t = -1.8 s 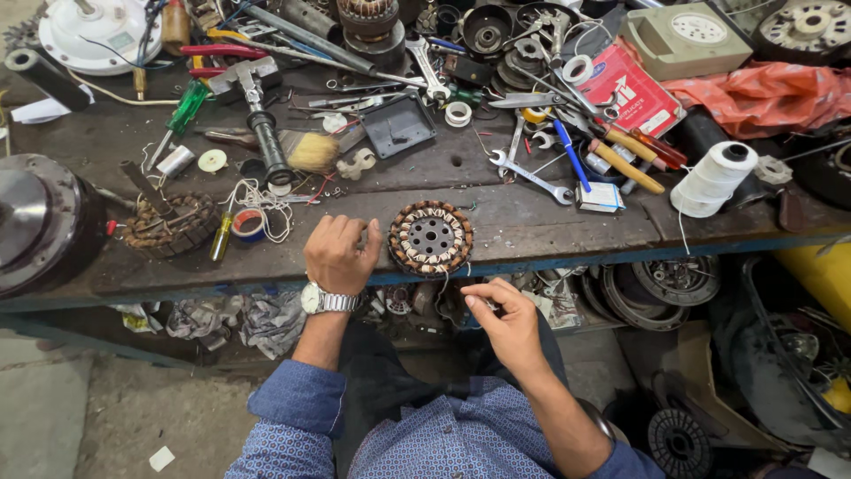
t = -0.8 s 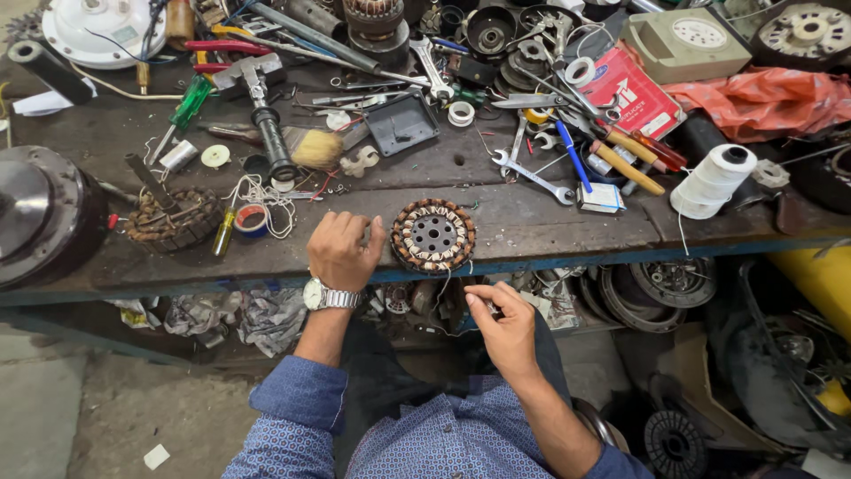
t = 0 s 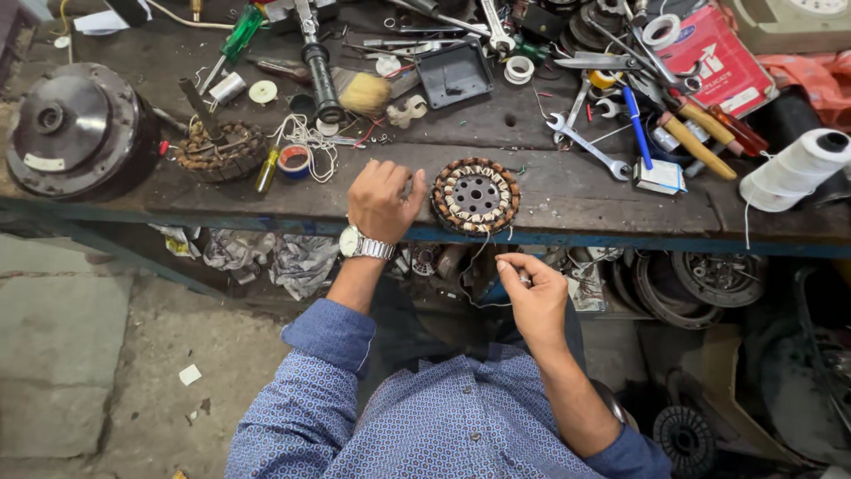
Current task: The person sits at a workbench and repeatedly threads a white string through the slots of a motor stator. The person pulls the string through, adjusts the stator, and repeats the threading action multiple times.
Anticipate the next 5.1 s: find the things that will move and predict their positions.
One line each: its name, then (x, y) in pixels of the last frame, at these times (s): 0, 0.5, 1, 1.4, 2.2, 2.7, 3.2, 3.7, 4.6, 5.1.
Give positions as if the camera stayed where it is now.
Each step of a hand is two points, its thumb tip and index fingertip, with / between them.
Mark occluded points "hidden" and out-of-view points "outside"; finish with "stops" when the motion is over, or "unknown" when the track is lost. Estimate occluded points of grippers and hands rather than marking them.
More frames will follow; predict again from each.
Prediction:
white string: (467, 282) (462, 280) (470, 306) (463, 287) (466, 279) (468, 274) (473, 273) (483, 272) (475, 286) (477, 281)
left hand: (420, 173)/(407, 185) (450, 188)/(432, 175) (485, 224)/(470, 202) (478, 229)/(466, 207) (477, 219)/(469, 205) (474, 223)/(475, 208) (471, 225)/(476, 213) (482, 263)/(480, 250) (475, 273)/(476, 266) (467, 251)/(462, 245)
right hand: (501, 263)/(500, 257) (500, 258)/(498, 263) (504, 254)/(502, 256) (501, 249)/(498, 249) (495, 241)/(499, 243) (488, 237)/(491, 246) (487, 236)/(489, 245) (487, 269)/(491, 270) (478, 288)/(479, 284) (480, 291)/(484, 283)

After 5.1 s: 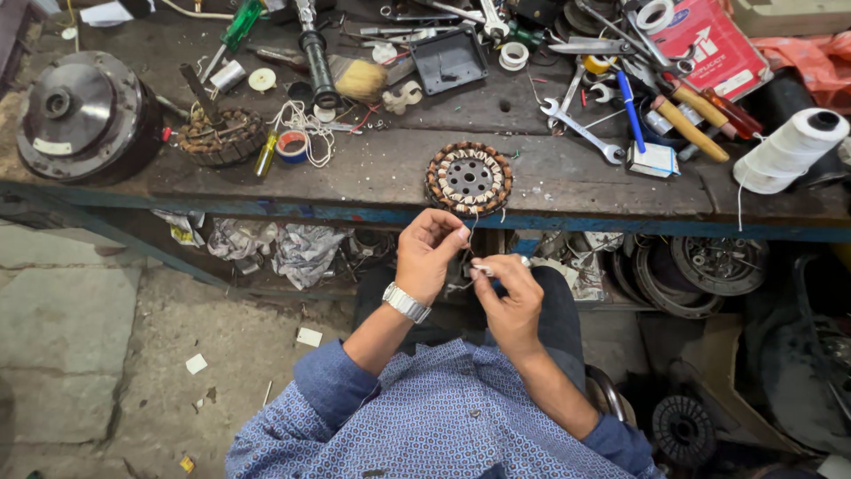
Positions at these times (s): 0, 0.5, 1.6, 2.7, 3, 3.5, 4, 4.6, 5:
white string: (473, 261) (484, 256) (499, 233) (475, 239) (477, 247) (485, 259) (486, 254) (470, 264) (471, 262)
left hand: (465, 231)/(460, 226) (472, 234)/(468, 227) (380, 136)/(369, 128) (383, 136)/(373, 135) stops
right hand: (477, 270)/(480, 262) (502, 249)/(524, 227) (514, 226)/(514, 224) (477, 235)/(478, 229) (487, 234)/(490, 232) (506, 231)/(508, 232) stops

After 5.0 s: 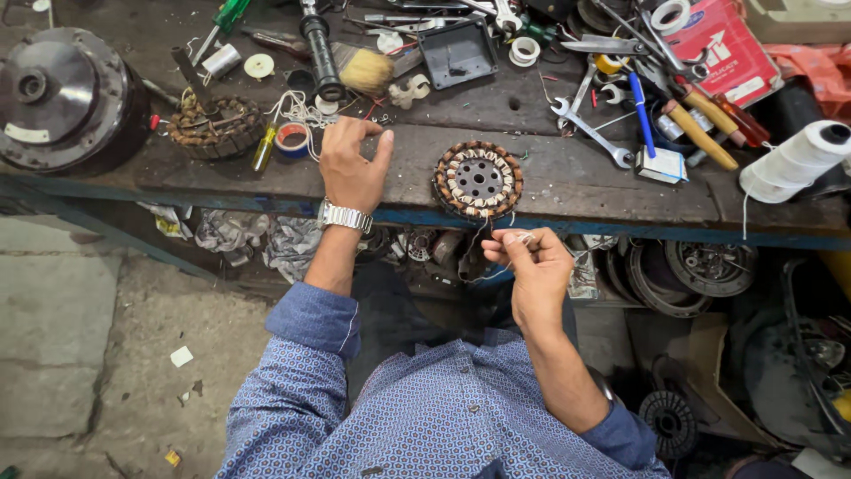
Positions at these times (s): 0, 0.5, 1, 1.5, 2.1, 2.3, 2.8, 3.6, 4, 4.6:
white string: (473, 266) (471, 271) (478, 267) (481, 258) (473, 238) (476, 234) (476, 231) (472, 312) (487, 297) (475, 300)
left hand: (388, 134)/(377, 134) (389, 134)/(378, 134) (388, 134)/(377, 134) (387, 134)/(376, 134) (386, 133)/(375, 133) (386, 132)/(375, 133) (387, 132)/(377, 132) (470, 282)/(479, 284) (475, 298)/(483, 297) (472, 282)/(471, 285)
right hand: (512, 234)/(510, 238) (513, 232)/(511, 235) (511, 230)/(511, 234) (514, 225)/(515, 229) (481, 241)/(487, 237) (482, 236)/(489, 235) (486, 233)/(489, 232) (474, 308)/(479, 306) (492, 295)/(493, 295) (486, 304)/(489, 299)

